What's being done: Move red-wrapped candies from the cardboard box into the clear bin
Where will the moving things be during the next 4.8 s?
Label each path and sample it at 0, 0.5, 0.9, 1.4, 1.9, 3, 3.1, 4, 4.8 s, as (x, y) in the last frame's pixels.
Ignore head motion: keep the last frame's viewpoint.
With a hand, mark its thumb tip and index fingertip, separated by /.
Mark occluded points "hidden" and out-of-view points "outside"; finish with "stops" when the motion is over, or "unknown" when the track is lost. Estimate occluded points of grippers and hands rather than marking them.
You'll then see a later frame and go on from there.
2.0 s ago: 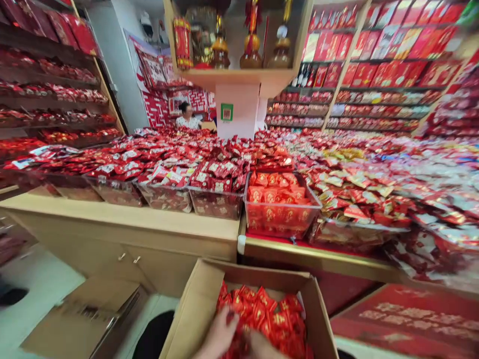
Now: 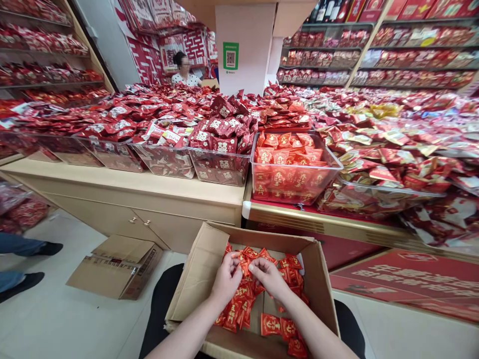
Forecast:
small bunch of red-wrapped candies: (245, 266) (244, 267) (247, 265) (235, 261) (237, 263) (241, 266) (245, 265) (253, 272) (246, 277)
left hand: (241, 267)/(240, 255) (234, 258)/(233, 251) (236, 256)/(234, 250) (238, 258)/(232, 249) (236, 256)/(231, 250) (249, 269)/(240, 249) (251, 270)/(243, 253) (249, 266)/(243, 272) (251, 277)/(247, 281)
right hand: (249, 265)/(252, 270) (252, 260)/(256, 266) (256, 258)/(257, 260) (243, 280)/(239, 281) (239, 275)/(245, 283) (248, 263)/(247, 269) (253, 258)/(251, 261) (257, 252)/(262, 263) (246, 259)/(254, 270)

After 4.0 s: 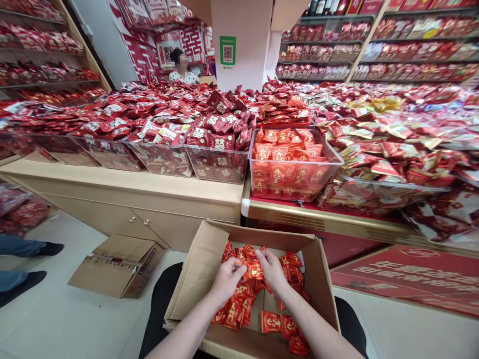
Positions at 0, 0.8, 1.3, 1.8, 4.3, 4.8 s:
small bunch of red-wrapped candies: (252, 269) (246, 274) (250, 272) (243, 267) (288, 150) hidden
left hand: (248, 263)/(243, 269) (251, 274)/(247, 278) unknown
right hand: (257, 249)/(262, 260) (246, 256)/(254, 268) (247, 261)/(249, 259) (246, 260)/(247, 263) (282, 154)/(292, 161) (286, 159)/(290, 164)

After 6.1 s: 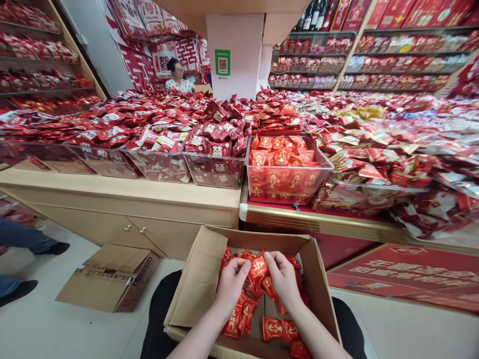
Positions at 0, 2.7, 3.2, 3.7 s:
right hand: (267, 254)/(266, 264) (247, 214)/(243, 214) unknown

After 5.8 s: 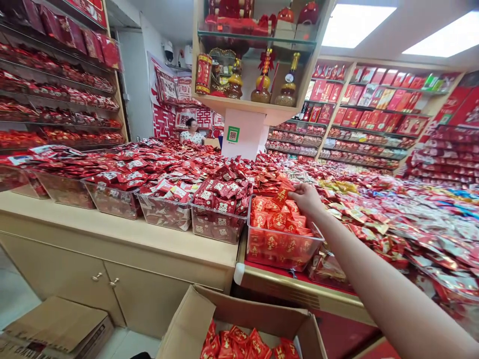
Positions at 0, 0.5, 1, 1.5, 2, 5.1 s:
red-wrapped candy: hidden hidden hidden (244, 353) (233, 357) hidden
right hand: (287, 193)/(292, 191) (281, 195)/(283, 189) outside outside outside unknown

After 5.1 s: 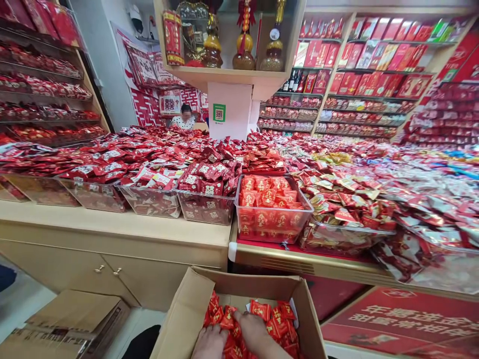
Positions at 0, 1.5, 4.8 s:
red-wrapped candy: hidden (226, 321) (261, 195)
left hand: (220, 356)/(229, 331) (226, 316)/(239, 314) unknown

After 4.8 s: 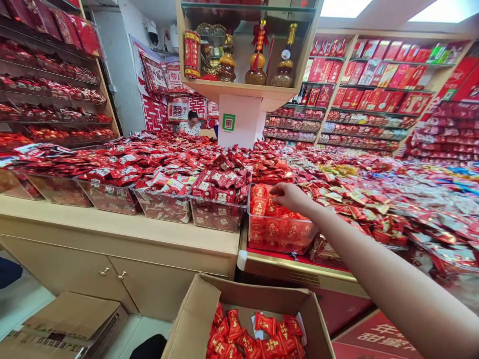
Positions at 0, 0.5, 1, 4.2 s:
right hand: (275, 201)/(271, 196) (281, 201)/(277, 199) (249, 348)/outside outside

